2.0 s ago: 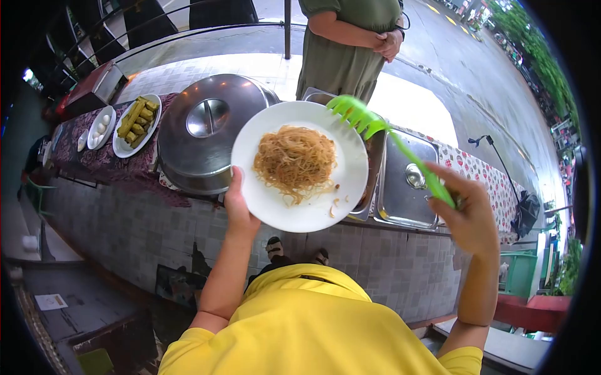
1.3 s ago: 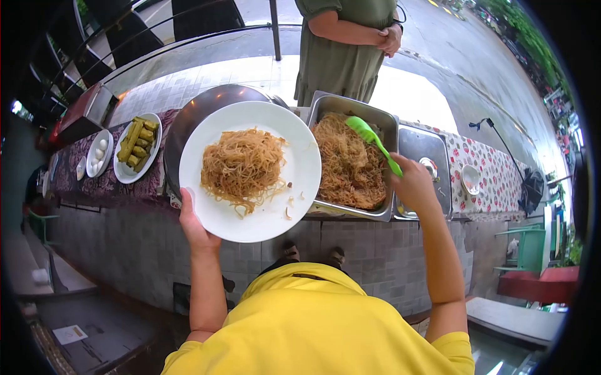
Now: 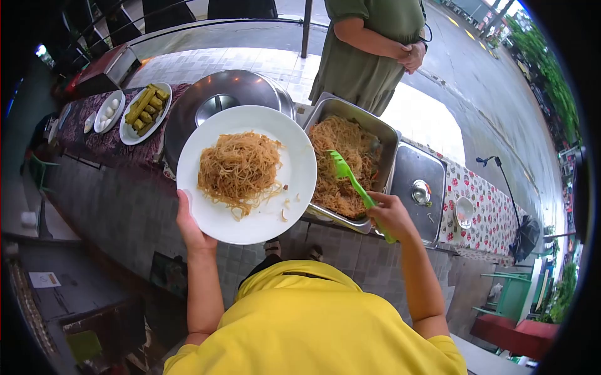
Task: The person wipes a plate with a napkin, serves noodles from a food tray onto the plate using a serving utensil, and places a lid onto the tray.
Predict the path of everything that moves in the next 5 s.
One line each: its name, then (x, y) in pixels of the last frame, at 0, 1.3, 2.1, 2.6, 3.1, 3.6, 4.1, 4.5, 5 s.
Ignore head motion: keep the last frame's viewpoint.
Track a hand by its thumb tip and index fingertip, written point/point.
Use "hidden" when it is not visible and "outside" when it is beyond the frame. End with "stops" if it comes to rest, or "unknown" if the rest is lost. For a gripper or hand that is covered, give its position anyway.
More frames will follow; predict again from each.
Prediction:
white plate of noodles: hidden (302, 166) (298, 165) (295, 165) (249, 161) (237, 156) (267, 161) (254, 185) (255, 168)
green pasta serving spoon: (358, 188) (363, 165) (384, 166) (346, 178) (381, 168) (370, 180) (379, 166) (367, 177) (373, 175)
right hand: (371, 211)/(367, 195) (415, 231)/(404, 194) (422, 241)/(416, 201) (402, 235)/(385, 196) (400, 207)/(400, 185) (380, 203)/(376, 191) (389, 189)/(387, 176) (379, 193)/(373, 182) (388, 193)/(378, 183)

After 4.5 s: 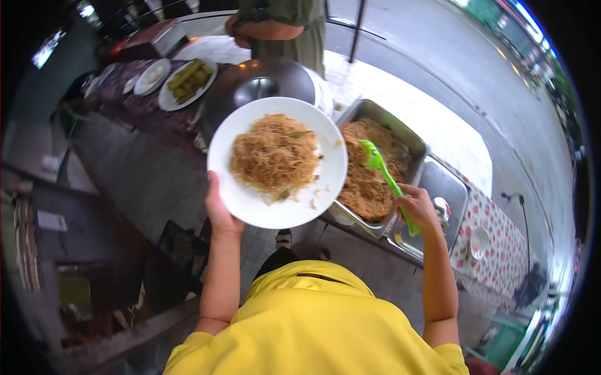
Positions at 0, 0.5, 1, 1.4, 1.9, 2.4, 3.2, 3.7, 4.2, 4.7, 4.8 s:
white plate of noodles: (277, 163) (281, 148) (284, 143) (284, 144) (284, 144) (284, 148) (341, 167) (340, 160) (341, 157) (344, 170) (345, 173)
green pasta serving spoon: (388, 180) (393, 180) (374, 189) (373, 201) (376, 199) (407, 185) (384, 181) (362, 210) (352, 189) (385, 190) (393, 201)
crumpled white napkin: hidden (401, 235) (388, 244) (378, 251) (376, 249) hidden hidden hidden hidden hidden hidden
left hand: (211, 171)/(232, 157) (218, 151)/(240, 141) (224, 139)/(247, 129) unknown
right hand: (396, 198)/(393, 187) (405, 200)/(397, 189) (382, 213)/(382, 199) (380, 223)/(379, 209) (384, 219)/(380, 204) (420, 212)/(413, 195) (415, 272)/(421, 229) (383, 300)/(390, 256) (384, 266)/(382, 221) (417, 255)/(412, 216) (425, 256)/(421, 221)

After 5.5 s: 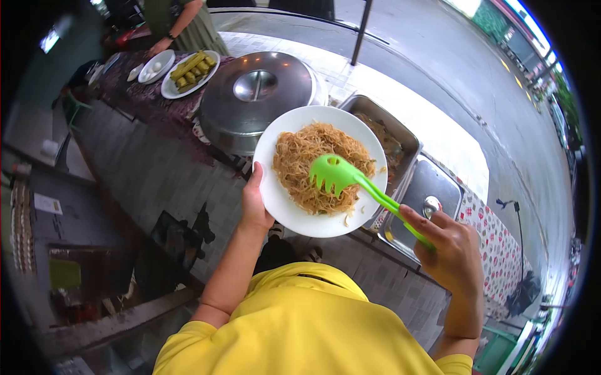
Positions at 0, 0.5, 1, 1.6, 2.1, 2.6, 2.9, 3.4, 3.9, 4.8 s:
white plate of noodles: (320, 172) (257, 183) (160, 213) (152, 198) (166, 210) (169, 196) (183, 170) (288, 146) (300, 124) (255, 108)
green pasta serving spoon: (372, 190) (417, 164) (395, 197) (302, 204) (298, 177) (283, 193) stops
rectangular steel tray lid: (427, 206) (427, 206) (427, 206) (427, 206) (427, 206) (427, 206) (427, 206) (427, 206) (417, 202) (404, 143)
crumpled white napkin: hidden hidden hidden hidden hidden hidden hidden (392, 260) (414, 257) hidden
left hand: (252, 165)/(277, 156) (191, 191)/(214, 178) (118, 230)/(132, 215) (115, 228)/(126, 212) (136, 235)/(144, 222) (128, 210)/(142, 200) (126, 175)/(145, 165) (215, 132)/(244, 126) (232, 113)/(255, 107) (182, 105)/(206, 97)
right hand: (421, 245)/(402, 213) (412, 239)/(424, 210) (359, 240)/(370, 240) (279, 234)/(281, 228) (287, 187)/(293, 184) (295, 213)/(296, 211) (330, 284)/(330, 285) (410, 247)/(406, 245) (431, 240)/(430, 240) (388, 162)/(385, 147)

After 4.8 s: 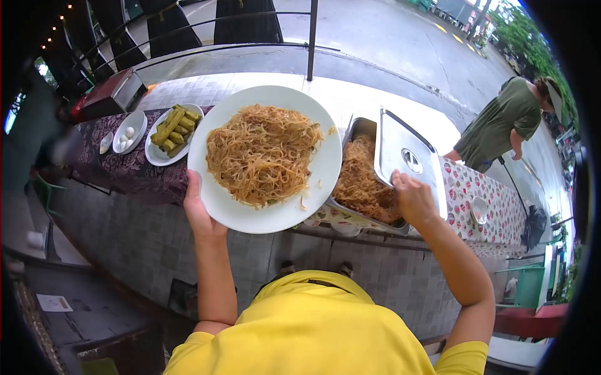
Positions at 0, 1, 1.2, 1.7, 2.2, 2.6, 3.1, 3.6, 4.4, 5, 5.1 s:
white plate of noodles: (265, 159) (272, 166) (274, 170) (268, 171) (371, 206) (474, 277) (490, 294) (504, 290) hidden hidden hidden
rectangular steel tray lid: (410, 164) (399, 167) (401, 166) (386, 152) stops
small white bowl: (480, 209) (480, 209) (480, 209) (480, 209) (480, 209) (480, 209) (484, 192) (446, 330) hidden hidden outside
crumpled white napkin: hidden hidden hidden (365, 194) (406, 273) hidden hidden hidden hidden hidden hidden
left hand: (186, 170)/(208, 153) (198, 183)/(217, 163) (199, 195)/(218, 172) (192, 205)/(213, 182) (313, 185)/(338, 185) (464, 205)/(463, 216) (476, 190)/(471, 186) (437, 330)/(436, 321) unknown
right hand: (398, 189)/(393, 174) (386, 208)/(374, 188) (393, 211)/(379, 192) (379, 195)/(372, 191) (411, 255)/(403, 237) (478, 320)/(482, 301) (489, 330)/(488, 323) (517, 317)/(516, 304) unknown

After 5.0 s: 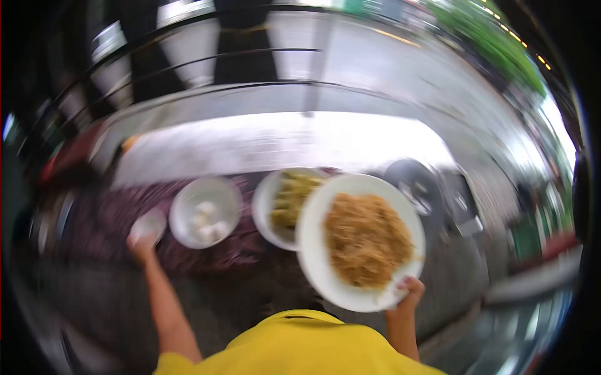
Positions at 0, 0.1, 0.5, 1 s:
white plate of noodles: (361, 242) (379, 253) (378, 264) (420, 260)
small white bowl: (148, 227) (150, 226) (195, 213) (195, 213)
left hand: (149, 233)/(132, 234) (149, 230)/(135, 227) (203, 189)/(197, 187) (406, 249)/(408, 248)
right hand: (404, 287)/(394, 260) (414, 300)/(407, 273) (383, 309)/(397, 286) (404, 293)/(419, 284)

